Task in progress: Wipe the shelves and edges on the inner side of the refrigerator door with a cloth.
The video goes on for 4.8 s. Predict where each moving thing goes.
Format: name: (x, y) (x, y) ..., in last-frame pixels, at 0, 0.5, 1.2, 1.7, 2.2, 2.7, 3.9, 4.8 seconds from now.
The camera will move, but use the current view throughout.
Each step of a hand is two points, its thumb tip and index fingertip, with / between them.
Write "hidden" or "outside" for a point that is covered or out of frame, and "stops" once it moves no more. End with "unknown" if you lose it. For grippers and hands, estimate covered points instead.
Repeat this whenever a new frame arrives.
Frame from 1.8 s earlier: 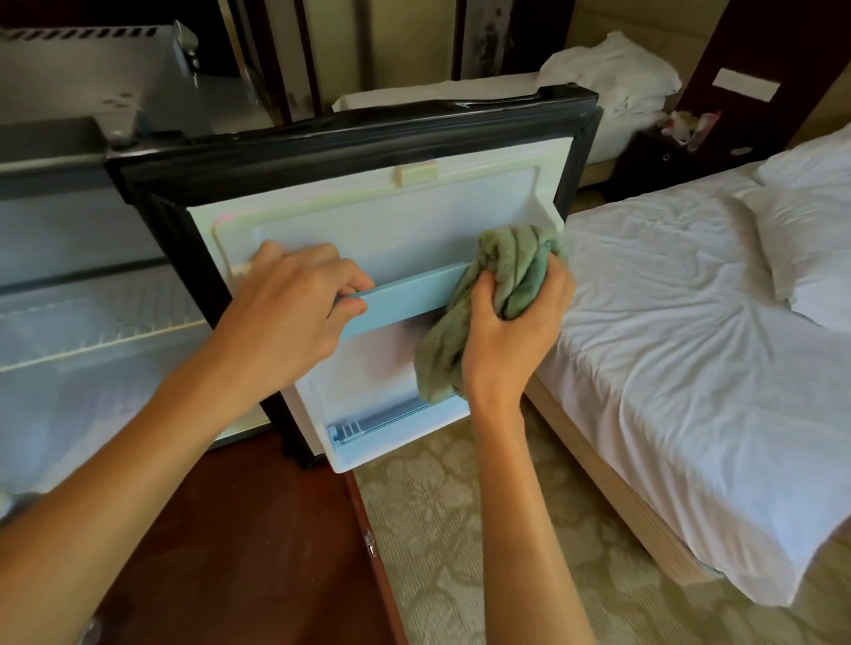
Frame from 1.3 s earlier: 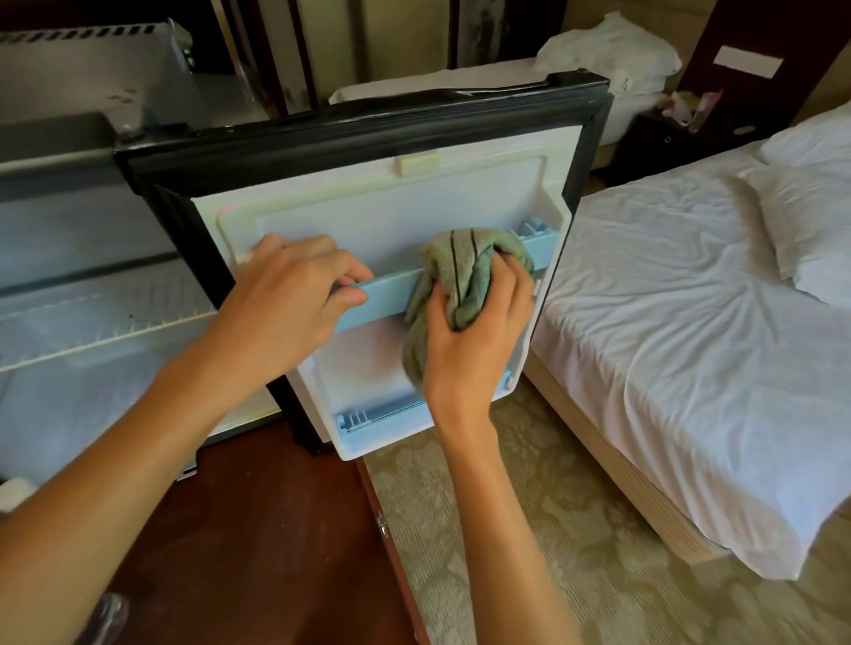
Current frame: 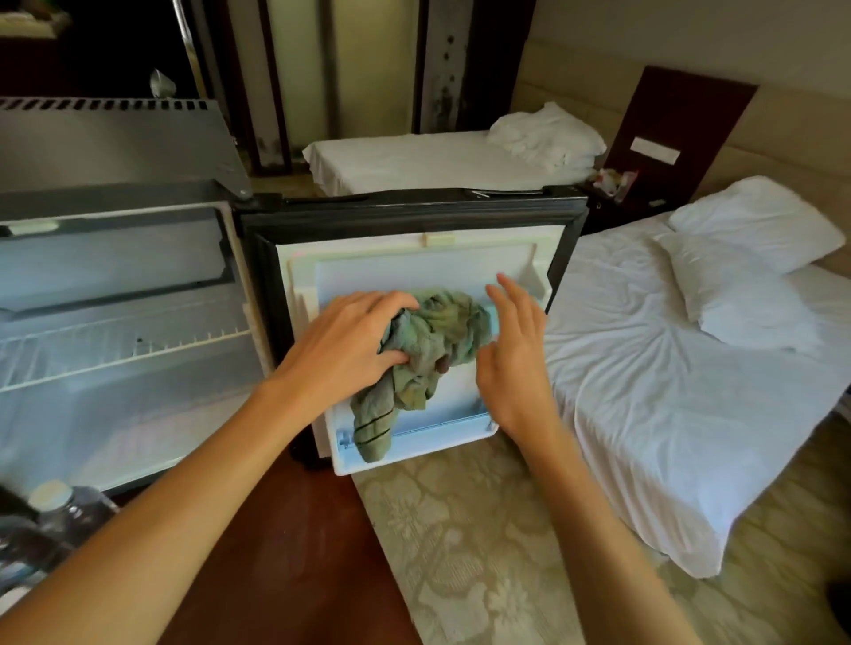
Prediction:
green cloth with dark stripes: (419, 352) (442, 378) (393, 380) (402, 384) (363, 376) (450, 386) (458, 367) (528, 390)
mini fridge door with blue shelves: (419, 322) (429, 327) (440, 341) (444, 348) (439, 344) (437, 336) (433, 344) (435, 344)
left hand: (408, 360)/(415, 305) (419, 364)/(439, 307) (336, 377)/(383, 326) (367, 384)/(396, 332) (310, 386)/(347, 327) (419, 370)/(449, 325) (407, 324)/(440, 312) (435, 350)/(437, 340)
right hand: (499, 352)/(492, 293) (480, 340)/(469, 306) (485, 362)/(476, 320) (491, 370)/(475, 332) (491, 366)/(474, 331) (501, 365)/(482, 318) (469, 394)/(472, 353) (540, 406)/(547, 376)

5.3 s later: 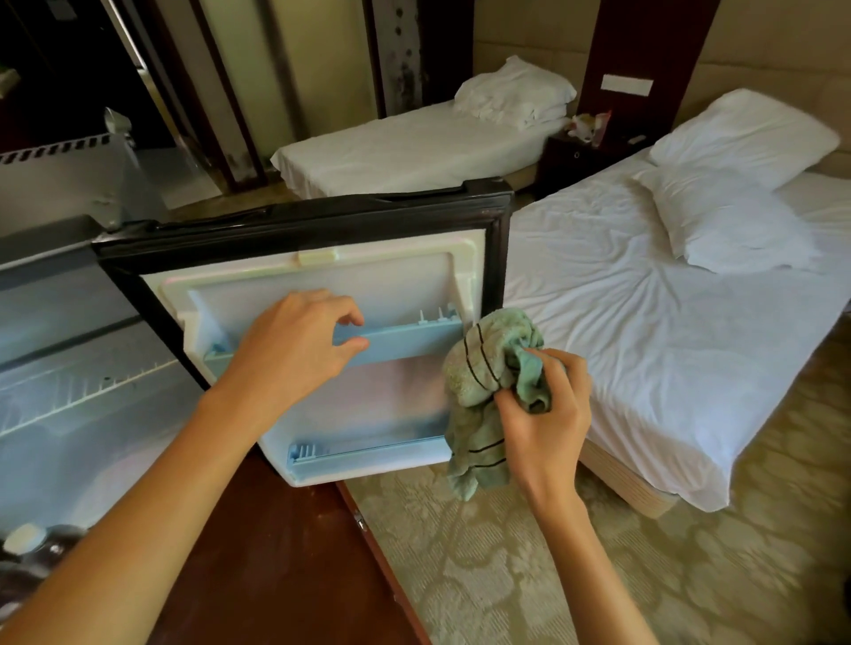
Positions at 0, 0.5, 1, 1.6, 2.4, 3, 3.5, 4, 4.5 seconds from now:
green cloth with dark stripes: (489, 383) (496, 341) (470, 318) (466, 359) (473, 374) (461, 372) (461, 454) (452, 482) (458, 494)
mini fridge door with blue shelves: (339, 339) (336, 333) (341, 328) (345, 327) (351, 329) (342, 327) (362, 334) (375, 332) (378, 336)
left hand: (368, 336)/(361, 318) (440, 326)/(445, 320) (429, 320)/(429, 314) (437, 332)/(439, 326) (425, 342)/(429, 335) (421, 343)/(431, 343) (438, 335)/(434, 327) (438, 338)/(435, 328) (439, 350)/(434, 341)
right hand: (504, 385)/(515, 352) (515, 323)/(533, 314) (452, 312)/(487, 268) (469, 321)/(489, 291) (484, 305)/(490, 275) (501, 302)/(489, 284) (487, 401)/(483, 386) (482, 445)/(476, 437) (482, 461)/(479, 455)

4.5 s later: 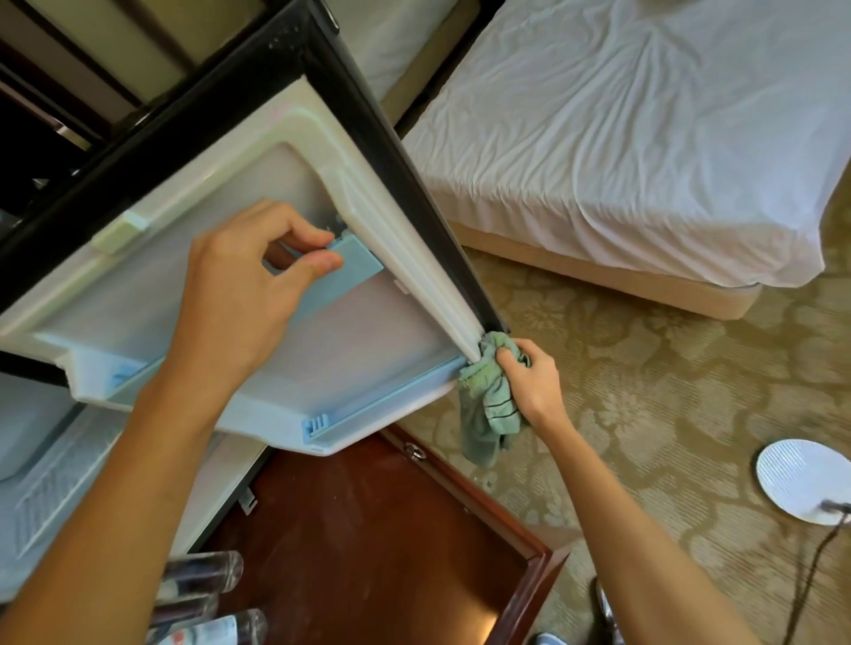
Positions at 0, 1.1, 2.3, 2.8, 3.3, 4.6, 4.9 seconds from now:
green cloth with dark stripes: (488, 392) (380, 281) (329, 224) (326, 186) (311, 172) (300, 163) (276, 161)
mini fridge door with blue shelves: (246, 277) (198, 296) (148, 314) (173, 302) (188, 290) (197, 283) (185, 289)
left hand: (339, 257)/(327, 249) (328, 264)/(323, 257) (50, 131)/(54, 107) (34, 171)/(45, 121) (21, 189)/(46, 151) (15, 194)/(41, 151) (5, 193)/(38, 155)
right hand: (499, 350)/(495, 344) (376, 190)/(378, 188) (285, 95)/(296, 56) (290, 84)/(298, 24) (279, 92)/(286, 51) (268, 83)/(274, 46) (253, 106)/(253, 88)

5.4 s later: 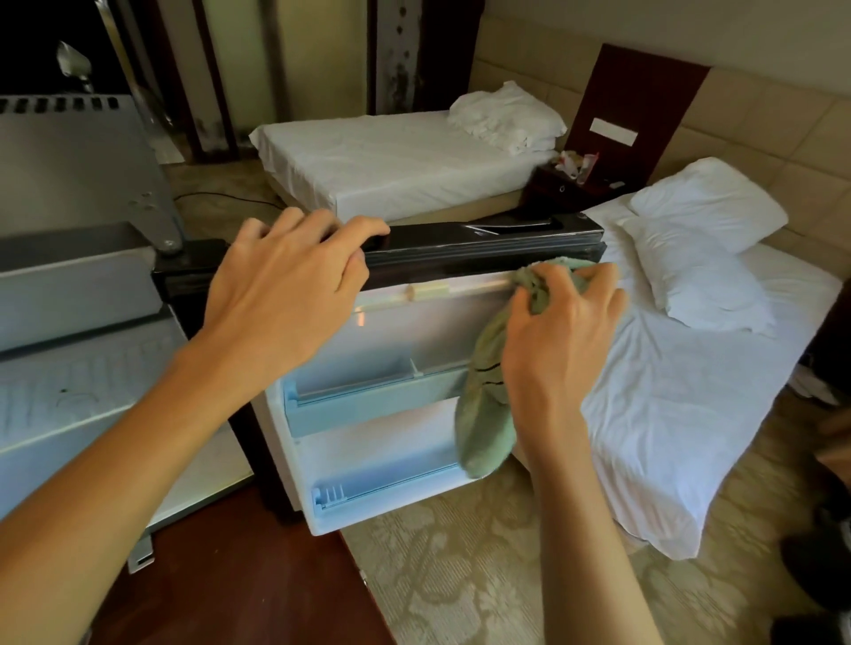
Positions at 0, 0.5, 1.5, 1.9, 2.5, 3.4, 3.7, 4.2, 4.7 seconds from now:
green cloth with dark stripes: (497, 356) (491, 348) (390, 336) (361, 313) (337, 339) (326, 310) (350, 367) (304, 354) (319, 295)
mini fridge door with blue shelves: (396, 383) (393, 378) (384, 357) (359, 325) (355, 328) (366, 331) (360, 335) (357, 327) (359, 323)
left hand: (351, 241)/(375, 214) (352, 240)/(372, 212) (327, 246)/(336, 234) (310, 221)/(323, 221) (304, 218)/(322, 221) (306, 216)/(324, 224) (305, 219)/(321, 224) stops
right hand: (527, 289)/(533, 272) (521, 286)/(526, 272) (398, 299)/(408, 270) (370, 275)/(381, 255) (361, 267)/(374, 250) (289, 348)/(277, 344) (357, 284)/(365, 259) (326, 274)/(337, 263) (288, 313)/(288, 313)

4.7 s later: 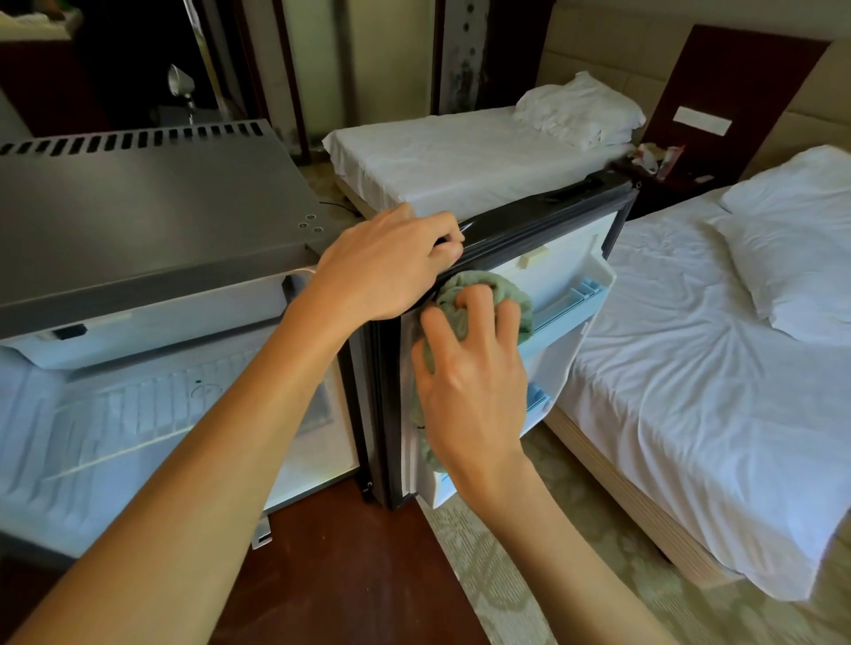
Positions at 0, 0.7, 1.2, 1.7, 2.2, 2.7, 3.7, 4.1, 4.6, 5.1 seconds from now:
green cloth with dark stripes: (468, 313) (450, 361) (489, 411) (430, 363) (479, 347) (560, 314) (545, 312) (564, 305) (589, 291) (572, 335)
mini fridge door with blue shelves: (499, 339) (511, 351) (513, 354) (519, 343) (522, 331) (521, 322) (508, 339) (512, 334) (521, 328) (522, 343)
left hand: (451, 235)/(458, 241) (456, 235)/(460, 244) (455, 244)/(455, 245) (451, 240)/(445, 255) (450, 242)/(443, 256) (467, 233)/(466, 237) (553, 218)/(558, 200) (554, 219)/(565, 206) (552, 220)/(564, 207) (463, 248)/(436, 222)
right hand: (438, 329)/(438, 329) (423, 417)/(414, 406) (494, 373)/(490, 338) (406, 337)/(411, 315) (499, 275)/(506, 265) (577, 267)/(588, 255) (554, 253)/(556, 238) (580, 240)/(581, 230) (615, 215)/(611, 215) (568, 289)/(568, 273)

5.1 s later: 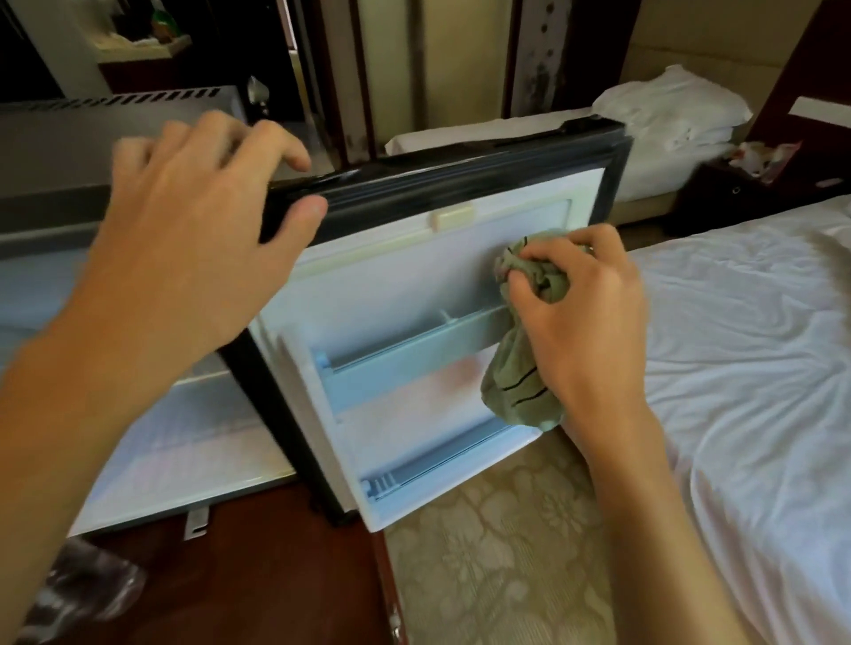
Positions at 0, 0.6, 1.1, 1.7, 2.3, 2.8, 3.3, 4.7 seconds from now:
green cloth with dark stripes: (521, 332) (275, 358) (277, 351) (296, 369) (325, 427) (307, 399) (280, 382) (324, 476)
mini fridge door with blue shelves: (423, 332) (386, 345) (350, 340) (341, 316) (300, 284) (298, 272) (292, 266) (301, 257)
left hand: (317, 187)/(293, 154) (232, 239)/(254, 182) (221, 226)/(254, 184) (249, 236)/(250, 164) (257, 207)/(228, 178) (256, 206)/(233, 196) (258, 211)/(244, 200) (337, 309)/(351, 301)
right hand: (515, 269)/(521, 248) (245, 329)/(259, 304) (234, 365)/(240, 327) (251, 368)/(276, 345) (315, 405)/(335, 388) (298, 365)/(315, 350) (297, 339)/(310, 323) (347, 439)/(355, 428)

